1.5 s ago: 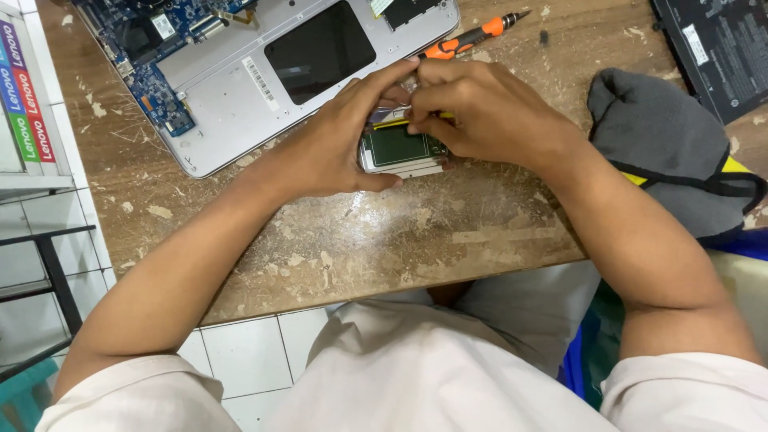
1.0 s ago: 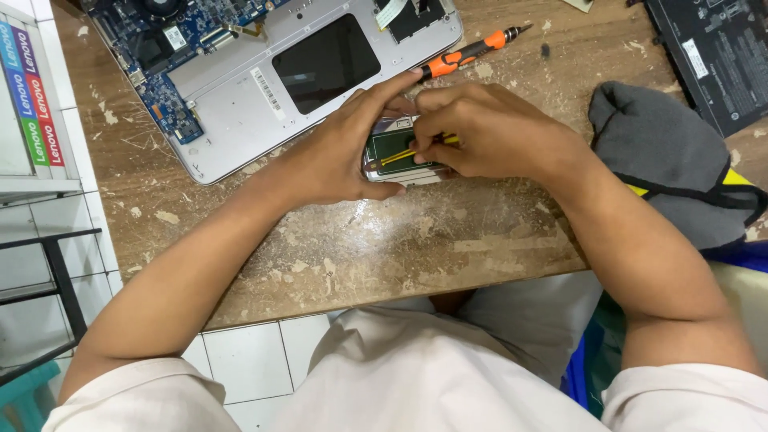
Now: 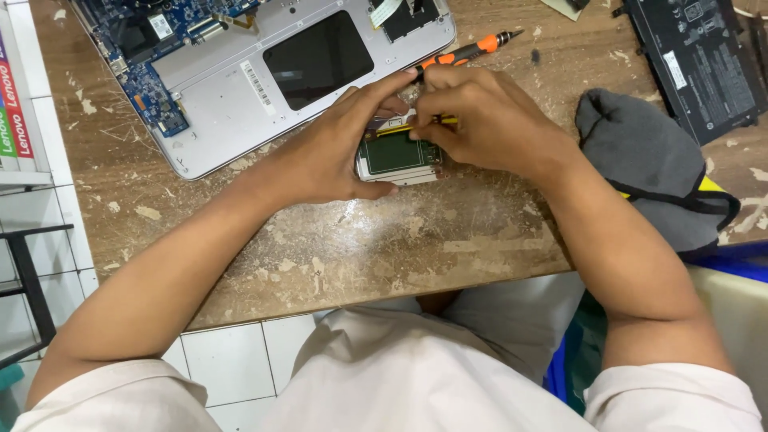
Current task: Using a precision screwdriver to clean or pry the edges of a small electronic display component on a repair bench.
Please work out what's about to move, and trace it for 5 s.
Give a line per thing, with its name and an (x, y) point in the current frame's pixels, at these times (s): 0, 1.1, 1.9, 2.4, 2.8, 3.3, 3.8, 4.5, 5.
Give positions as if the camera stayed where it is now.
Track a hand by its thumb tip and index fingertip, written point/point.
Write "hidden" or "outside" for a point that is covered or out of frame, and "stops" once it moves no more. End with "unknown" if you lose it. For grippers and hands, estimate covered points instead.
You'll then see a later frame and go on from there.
small green circuit panel in a silver frame: (396, 152) (401, 146) (400, 146) (398, 147) (403, 146) (405, 143) stops
thin yellow precision tool: (420, 125) (462, 142) (459, 113) (469, 122) (467, 126) (474, 133) stops
right hand: (417, 138)/(422, 136) (464, 148)/(468, 141) (464, 126)/(468, 123) (476, 132)/(471, 129) (477, 137)/(479, 134) (480, 145)/(486, 142) stops

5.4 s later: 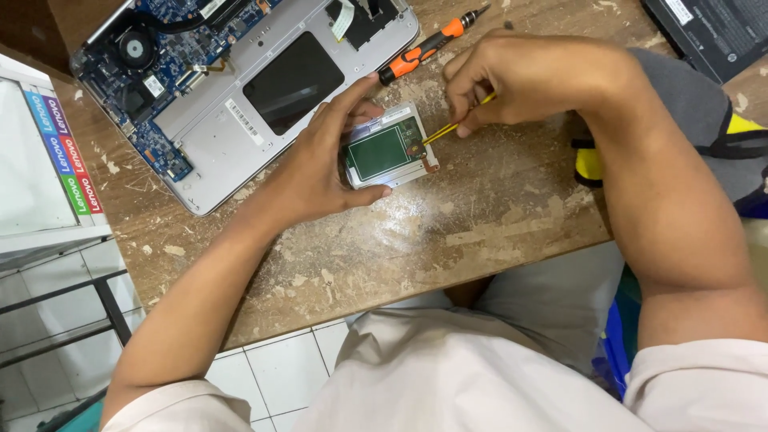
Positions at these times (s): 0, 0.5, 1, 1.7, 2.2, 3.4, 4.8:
thin yellow precision tool: (456, 124) (451, 116) (443, 99) (435, 116) (452, 106) (461, 71) (449, 85)
left hand: (389, 196)/(372, 80) (390, 201)/(370, 80) (389, 202)/(371, 79) (389, 201)/(371, 81) (388, 201)/(370, 80) (389, 199)/(376, 93) (394, 191)/(381, 109)
right hand: (462, 133)/(468, 131) (457, 128)/(461, 124) (449, 111)/(450, 109) (447, 120)/(446, 120) (459, 115)/(460, 114) (461, 84)/(471, 68) (440, 95)/(451, 80)

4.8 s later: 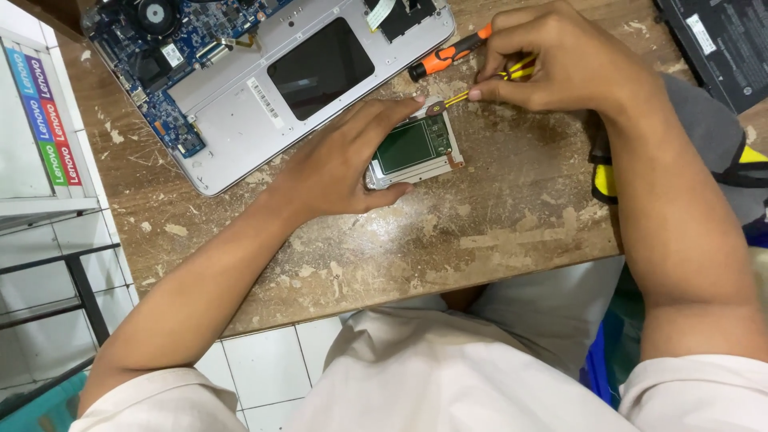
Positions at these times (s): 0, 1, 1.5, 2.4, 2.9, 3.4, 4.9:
small green circuit panel in a silver frame: (412, 144) (412, 140) (415, 144) (421, 154) (415, 154) (399, 153) (393, 156)
thin yellow precision tool: (482, 88) (486, 62) (482, 79) (486, 122) (474, 119) (463, 126) (447, 141)
left hand: (416, 189)/(417, 104) (420, 189)/(410, 101) (414, 187)/(410, 104) (392, 180)/(405, 86) (420, 222)/(410, 92) (411, 204)/(415, 91) (393, 202)/(422, 102)
right hand: (472, 96)/(485, 83) (477, 67)/(500, 56) (474, 83)/(490, 72) (477, 130)/(499, 117) (464, 128)/(484, 114) (453, 133)/(471, 121) (438, 141)/(470, 132)

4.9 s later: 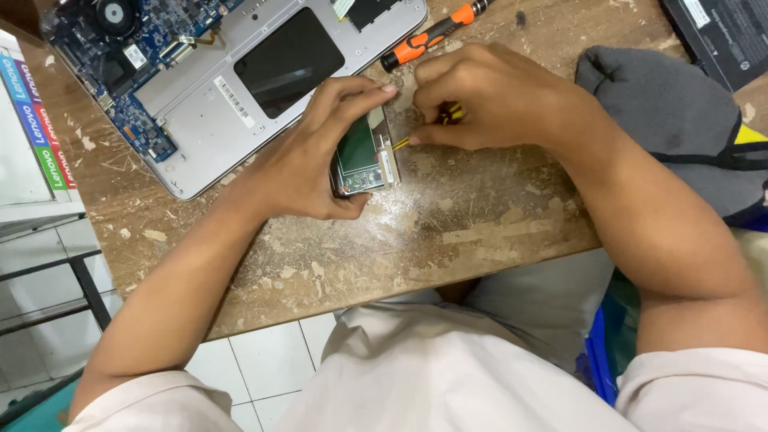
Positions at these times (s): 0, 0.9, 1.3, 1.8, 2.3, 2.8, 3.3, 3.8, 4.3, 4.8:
small green circuit panel in a silver frame: (364, 151) (363, 153) (362, 154) (357, 167) (364, 157) (358, 141) (360, 144) stops
thin yellow precision tool: (422, 133) (426, 132) (418, 94) (422, 107) (424, 117) (430, 110) (431, 109) (434, 116) (428, 111) (437, 118)
left hand: (370, 198)/(387, 94) (370, 199)/(389, 93) (371, 202)/(389, 93) (375, 218)/(395, 112) (410, 200)/(376, 107) (372, 197)/(388, 125) (380, 169)/(383, 114) (379, 168)/(368, 98) (381, 177)/(371, 101) (383, 175)/(370, 97)
right hand: (413, 133)/(445, 122) (415, 133)/(448, 121) (411, 107)/(441, 101) (409, 112)/(435, 108) (411, 122)/(448, 113) (422, 117)/(452, 107) (422, 117)/(449, 104) (423, 121)/(455, 109) (420, 115)/(454, 104) (430, 124)/(461, 110)

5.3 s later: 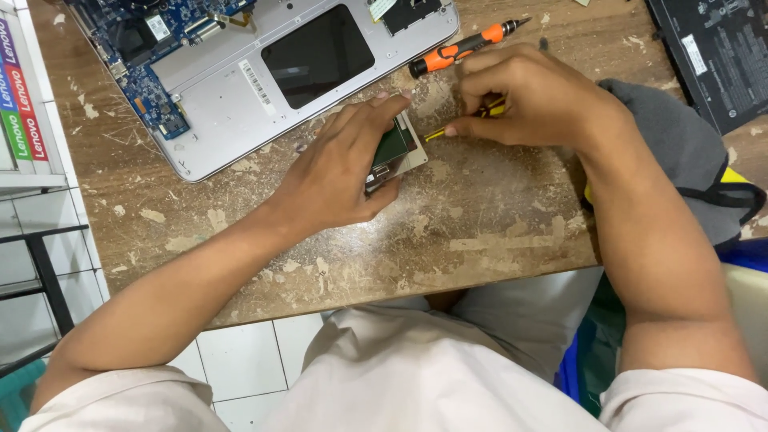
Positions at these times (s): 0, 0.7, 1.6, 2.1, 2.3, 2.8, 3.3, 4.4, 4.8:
small green circuit panel in a silver frame: (388, 146) (387, 148) (389, 177) (391, 172) (392, 172) (393, 168) (387, 147) (386, 138) (385, 133)
thin yellow precision tool: (460, 124) (479, 145) (482, 142) (480, 141) (480, 141) (479, 140) (471, 129) (463, 112) (463, 110)
left hand: (401, 179)/(404, 103) (405, 178)/(406, 109) (406, 181)/(393, 110) (408, 219)/(414, 125) (407, 221)/(415, 125) (408, 218)/(408, 102) (398, 144)/(389, 86) (376, 116)/(365, 109) (373, 110)/(361, 104)
right hand: (451, 133)/(487, 119) (475, 153)/(506, 133) (476, 153)/(507, 132) (475, 150)/(505, 131) (475, 150)/(507, 130) (475, 152)/(496, 132) (463, 140)/(480, 128) (450, 119)/(475, 109) (451, 118)/(474, 109)

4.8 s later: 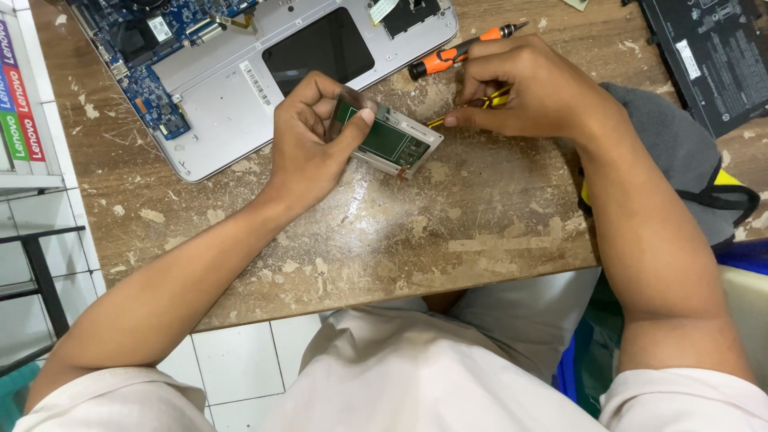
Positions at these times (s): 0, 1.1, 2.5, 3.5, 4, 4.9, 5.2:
small green circuit panel in a silver frame: (384, 134) (385, 140) (385, 149) (386, 147) (385, 162) stops
thin yellow precision tool: (461, 113) (460, 112) (464, 98) (445, 88) (436, 108) (422, 118) (416, 118)
left hand: (372, 112)/(360, 105) (375, 115)/(365, 107) (386, 124)/(379, 109) (384, 132)/(384, 92) (384, 146)/(399, 98) (389, 152)/(395, 82) (389, 150)/(395, 81)
right hand: (449, 121)/(472, 112) (448, 120)/(472, 110) (446, 108)/(468, 95) (426, 98)/(458, 84) (423, 109)/(448, 106) (422, 127)/(419, 123) (418, 124)/(413, 116)

